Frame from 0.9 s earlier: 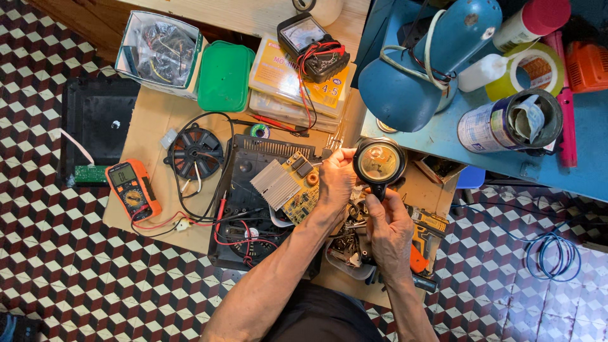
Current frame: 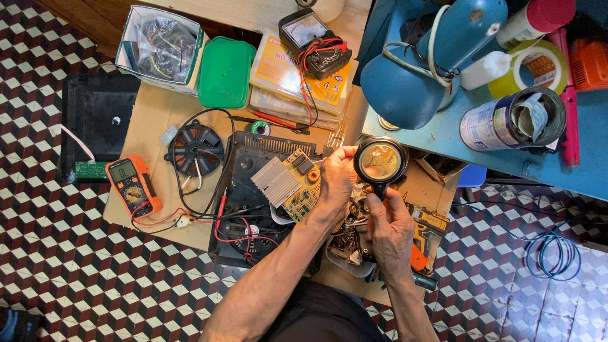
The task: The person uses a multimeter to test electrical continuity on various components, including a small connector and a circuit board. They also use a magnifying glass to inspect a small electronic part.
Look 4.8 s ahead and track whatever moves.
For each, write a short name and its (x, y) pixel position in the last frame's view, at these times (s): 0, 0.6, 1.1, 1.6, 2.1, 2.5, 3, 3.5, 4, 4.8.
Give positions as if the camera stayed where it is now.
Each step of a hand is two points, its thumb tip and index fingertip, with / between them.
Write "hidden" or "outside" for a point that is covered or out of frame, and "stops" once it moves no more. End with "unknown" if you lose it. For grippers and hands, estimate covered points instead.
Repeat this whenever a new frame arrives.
black magnifying glass: (380, 162) (378, 160) (373, 161) (377, 163) (378, 165) (387, 171) outside outside hidden hidden
small green electronic part: (376, 155) (375, 152) (372, 154) (376, 156) (375, 157) (376, 166) (376, 176) (393, 170) (397, 170) (398, 166)
left hand: (369, 157)/(363, 151) (364, 154)/(361, 151) (363, 155)/(358, 153) (366, 157)/(362, 153) (366, 157)/(363, 153) (366, 156)/(366, 156) (365, 168)/(365, 168) (380, 164)/(382, 167) (386, 163)/(385, 162) (389, 161)/(388, 160)
right hand: (372, 199)/(368, 193) (370, 196)/(367, 191) (367, 197)/(363, 192) (370, 200)/(366, 195) (371, 201)/(367, 194) (382, 209)/(375, 206) outside outside (415, 172)/(406, 168) (406, 174)/(406, 166)

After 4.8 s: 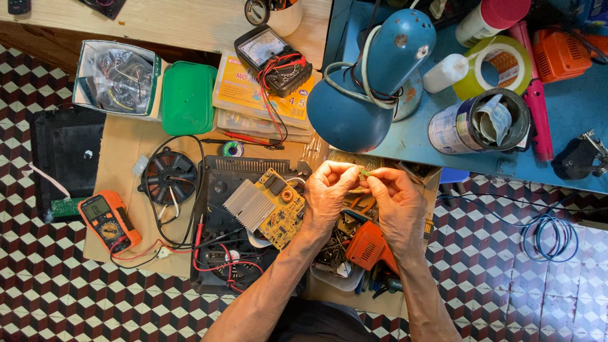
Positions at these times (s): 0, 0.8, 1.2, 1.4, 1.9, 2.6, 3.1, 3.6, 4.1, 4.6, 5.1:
small green electronic part: (364, 174) (362, 176) (370, 176) (397, 177) (401, 188) (351, 205) (353, 215) (350, 217) (343, 214) (342, 214) (336, 216)
left hand: (355, 170)/(354, 169) (354, 173)/(353, 170) (358, 170)/(359, 169) (375, 155)/(377, 161) (382, 136)/(381, 140) (343, 212)/(349, 204) (344, 219)/(350, 214) (343, 221)/(348, 216) (334, 219)/(339, 218) (332, 222)/(339, 217) (327, 221)/(330, 219)
right hand: (372, 182)/(372, 173) (371, 184)/(372, 176) (377, 184)/(377, 178) (402, 186)/(400, 183) (408, 197)/(406, 194) (361, 212)/(357, 212) (363, 219)/(361, 221) (360, 221)/(355, 222) (353, 222)/(347, 222) (349, 221)/(346, 221) (348, 227)/(345, 218)

